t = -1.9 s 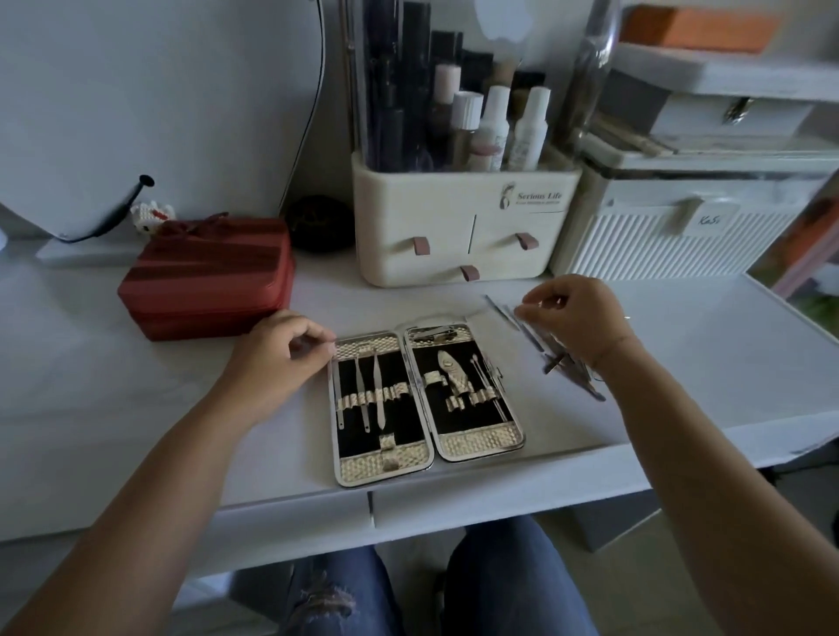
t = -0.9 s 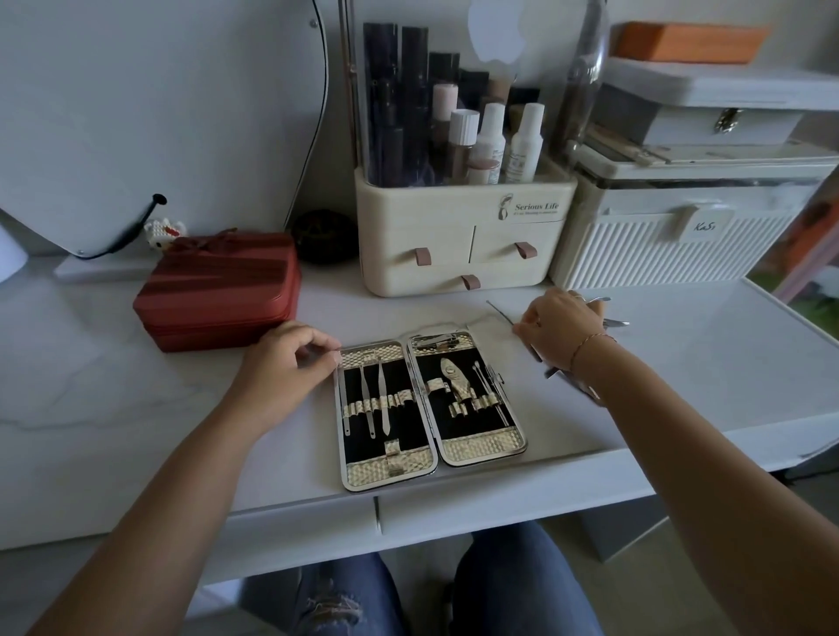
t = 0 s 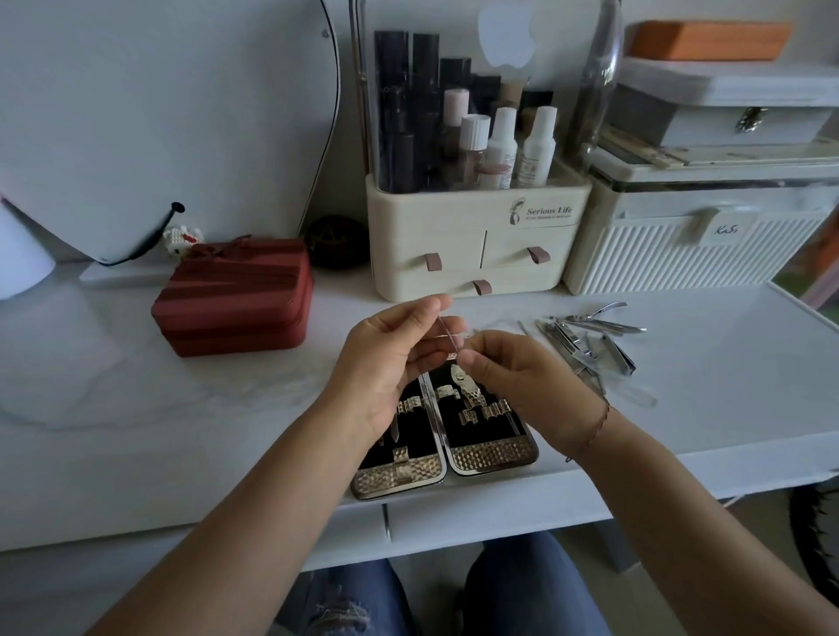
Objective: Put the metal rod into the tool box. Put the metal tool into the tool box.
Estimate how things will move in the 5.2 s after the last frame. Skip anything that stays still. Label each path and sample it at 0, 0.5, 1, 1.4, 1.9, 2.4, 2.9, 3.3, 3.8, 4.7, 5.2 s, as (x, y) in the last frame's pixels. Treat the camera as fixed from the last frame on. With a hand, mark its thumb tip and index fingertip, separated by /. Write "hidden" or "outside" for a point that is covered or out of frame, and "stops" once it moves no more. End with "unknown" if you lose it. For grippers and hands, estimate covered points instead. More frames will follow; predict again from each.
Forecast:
thin metal rod: (451, 336) (479, 329) (496, 378) (497, 382) (503, 401) stops
slim metal cuticle pusher: (526, 330) (526, 330) (526, 330) (526, 330) (526, 330) (526, 330) (528, 348) (540, 387) (567, 426) (536, 435) (395, 375)
left hand: (439, 302)/(456, 300) (485, 291)/(490, 288) (442, 342)/(445, 331) (440, 340)/(444, 331) (439, 338)/(444, 331) (440, 337)/(444, 331) (440, 338)/(444, 332) (441, 337)/(445, 332) (400, 329)/(406, 326) (501, 375)/(504, 389) (414, 368)/(422, 369)
right hand: (455, 354)/(460, 369) (476, 330)/(473, 318) (488, 352)/(479, 338) (488, 356)/(487, 341) (490, 380)/(487, 371) (533, 337)/(551, 338) (530, 340)/(536, 357) (541, 370)/(544, 372) (555, 448)/(546, 402) (520, 403)/(512, 396) (387, 326)/(381, 336)

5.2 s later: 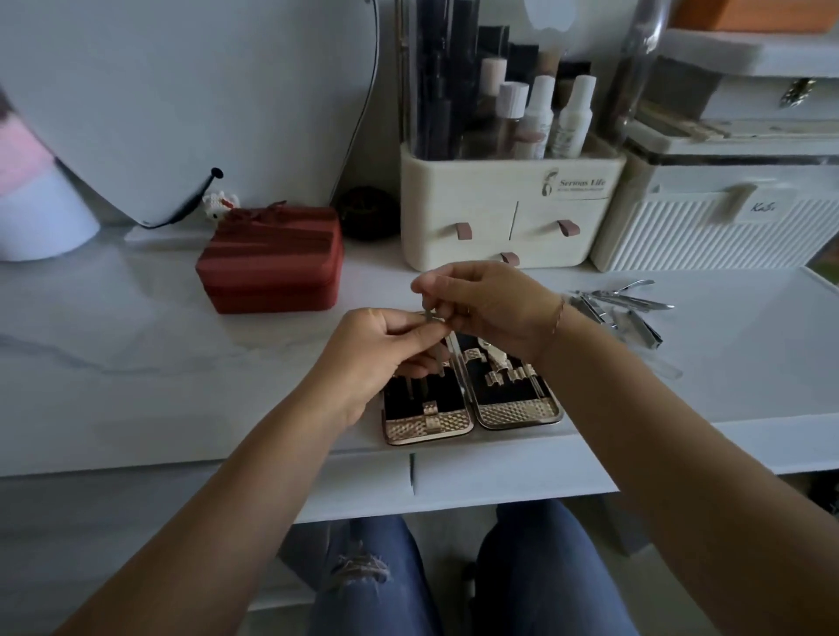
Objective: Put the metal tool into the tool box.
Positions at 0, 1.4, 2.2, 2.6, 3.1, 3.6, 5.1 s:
slim metal cuticle pusher: (435, 319) (389, 351) (389, 372) stops
flat metal manicure tool: (592, 347) (592, 347) (592, 347) (592, 347) (592, 347) (585, 339) (397, 344)
left hand: (444, 327)/(452, 327) (373, 336)/(395, 322) (373, 337)/(389, 317) (386, 322)/(388, 308) (396, 323)/(401, 306) (398, 322)/(401, 305) (376, 321)/(379, 295)
right hand: (420, 285)/(413, 295) (386, 312)/(380, 314) (407, 331)/(384, 332) (587, 294)/(588, 291) (595, 348)/(595, 339) (595, 336)/(593, 337) (389, 320)/(391, 312)

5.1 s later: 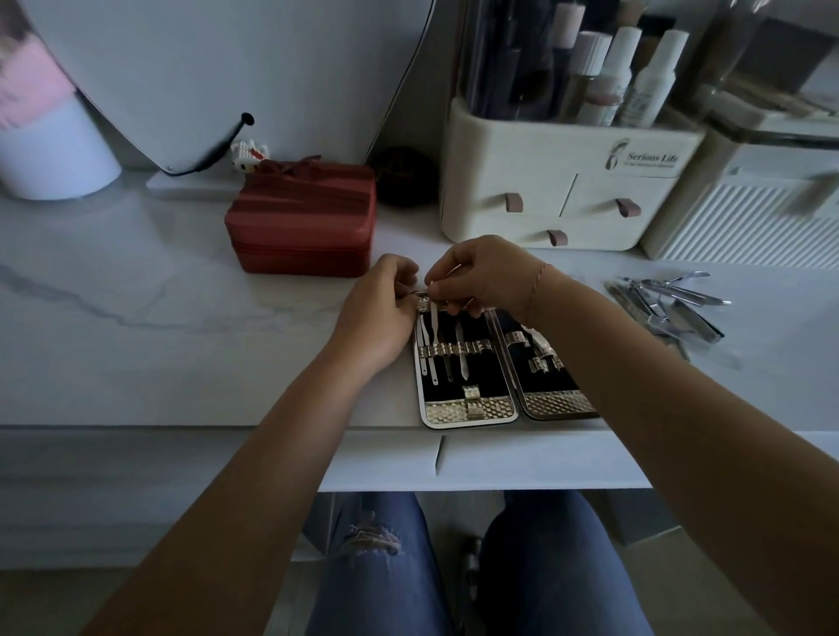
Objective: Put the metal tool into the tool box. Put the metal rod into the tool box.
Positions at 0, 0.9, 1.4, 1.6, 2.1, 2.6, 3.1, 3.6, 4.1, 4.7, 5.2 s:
flat metal manicure tool: (434, 319) (442, 306) (436, 322) (435, 341) (437, 348) stops
translucent glass nail file: (715, 361) (715, 361) (715, 361) (715, 361) (715, 361) (715, 361) (673, 332) (630, 303) (586, 273) (521, 293) (519, 319)
left hand: (413, 292)/(418, 265) (411, 294)/(422, 265) (413, 294)/(422, 265) (412, 294)/(421, 267) (406, 295)/(421, 269) (406, 295)/(421, 270) (407, 294)/(422, 274) (416, 294)/(432, 277) stops
right hand: (429, 293)/(432, 284) (441, 277)/(442, 272) (435, 299)/(435, 299) (436, 295)/(425, 303) (444, 306)/(426, 308) (446, 308)/(423, 296) (691, 333)/(701, 329) (672, 337)/(687, 334) (569, 282)/(568, 237) (511, 287)/(505, 258) (513, 286)/(502, 278)

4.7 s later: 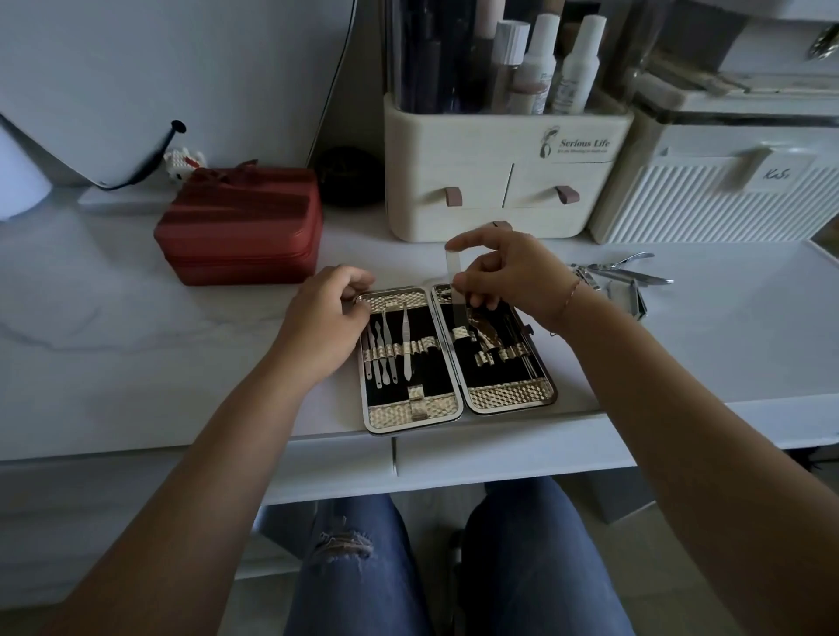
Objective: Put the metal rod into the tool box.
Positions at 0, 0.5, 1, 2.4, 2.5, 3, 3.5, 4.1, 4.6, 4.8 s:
translucent glass nail file: (458, 287) (457, 314) (465, 343) stops
metal tweezers: (589, 321) (589, 321) (589, 321) (589, 321) (576, 310) (583, 300) (379, 289) (386, 316) (381, 333) (384, 335)
left hand: (363, 298)/(375, 276) (362, 298)/(376, 278) (368, 296)/(380, 274) (404, 309)/(416, 291) (404, 309)/(416, 293) (379, 285)/(397, 276) (362, 284)/(381, 275) (369, 305)/(382, 276) (351, 293)/(368, 279) (346, 293)/(367, 277)
right hand: (455, 282)/(448, 253) (457, 281)/(447, 273) (458, 285)/(443, 294) (577, 312)/(585, 311) (574, 313)/(584, 313) (572, 290)/(564, 276) (386, 283)/(387, 287) (391, 305)/(403, 315) (393, 304)/(395, 302) (388, 298)/(372, 296)

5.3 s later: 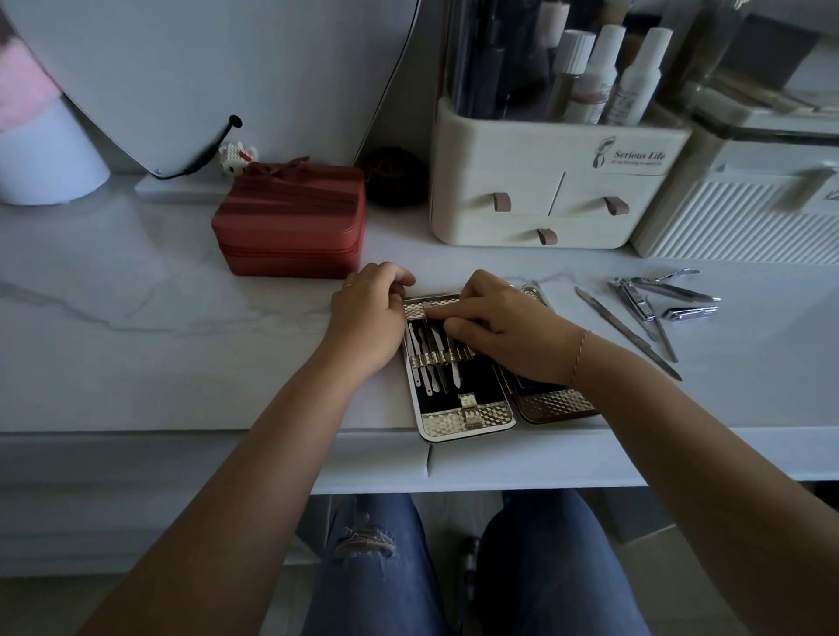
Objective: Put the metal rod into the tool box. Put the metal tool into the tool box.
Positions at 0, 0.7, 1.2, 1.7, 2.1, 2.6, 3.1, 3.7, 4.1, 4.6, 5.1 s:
long metal nail file: (628, 333) (628, 333) (628, 333) (628, 333) (628, 333) (628, 333) (625, 331) (611, 318) (621, 317) (546, 278) (457, 297)
right hand: (444, 318)/(422, 302) (437, 304)/(416, 293) (449, 312)/(427, 316) (466, 308)/(443, 296) (455, 311)/(433, 292) (447, 319)/(435, 301) (607, 315)/(620, 312) (617, 323)/(629, 330) (618, 313)/(619, 316) (545, 275)/(530, 252) (454, 286)/(434, 232)

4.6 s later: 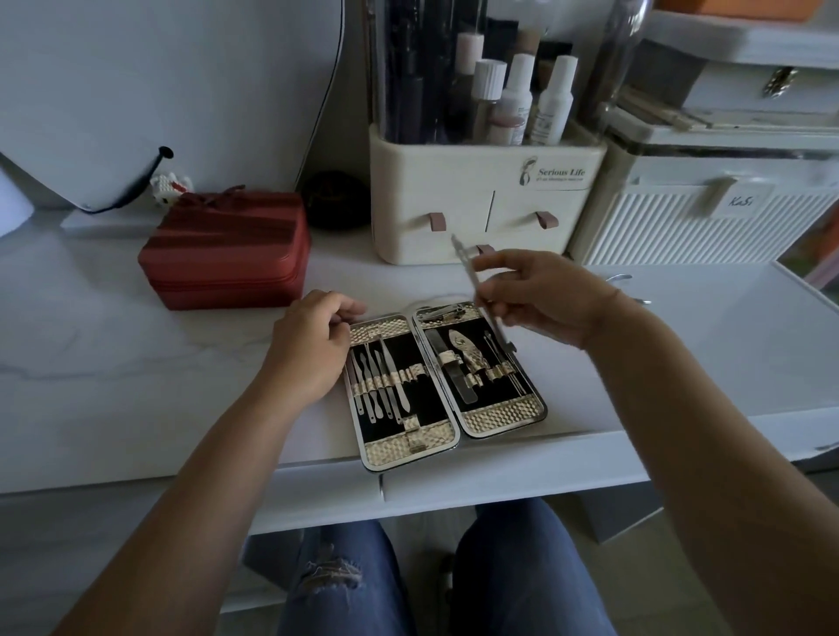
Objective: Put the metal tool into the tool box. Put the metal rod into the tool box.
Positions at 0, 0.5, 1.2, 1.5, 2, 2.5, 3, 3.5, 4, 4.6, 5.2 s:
long metal nail file: (481, 294) (396, 317) (409, 348) (417, 365) (421, 370) (420, 366) (420, 369) (419, 368) (421, 374) (422, 382) (419, 382)
right hand: (480, 291)/(466, 269) (394, 307)/(372, 254) (402, 304)/(384, 290) (402, 295)/(386, 302) (404, 304)/(390, 307) (393, 301)/(396, 302) (397, 307)/(407, 314) (387, 306)/(404, 310) (389, 311)/(405, 320) (394, 329)/(402, 315) (519, 264)/(521, 256)

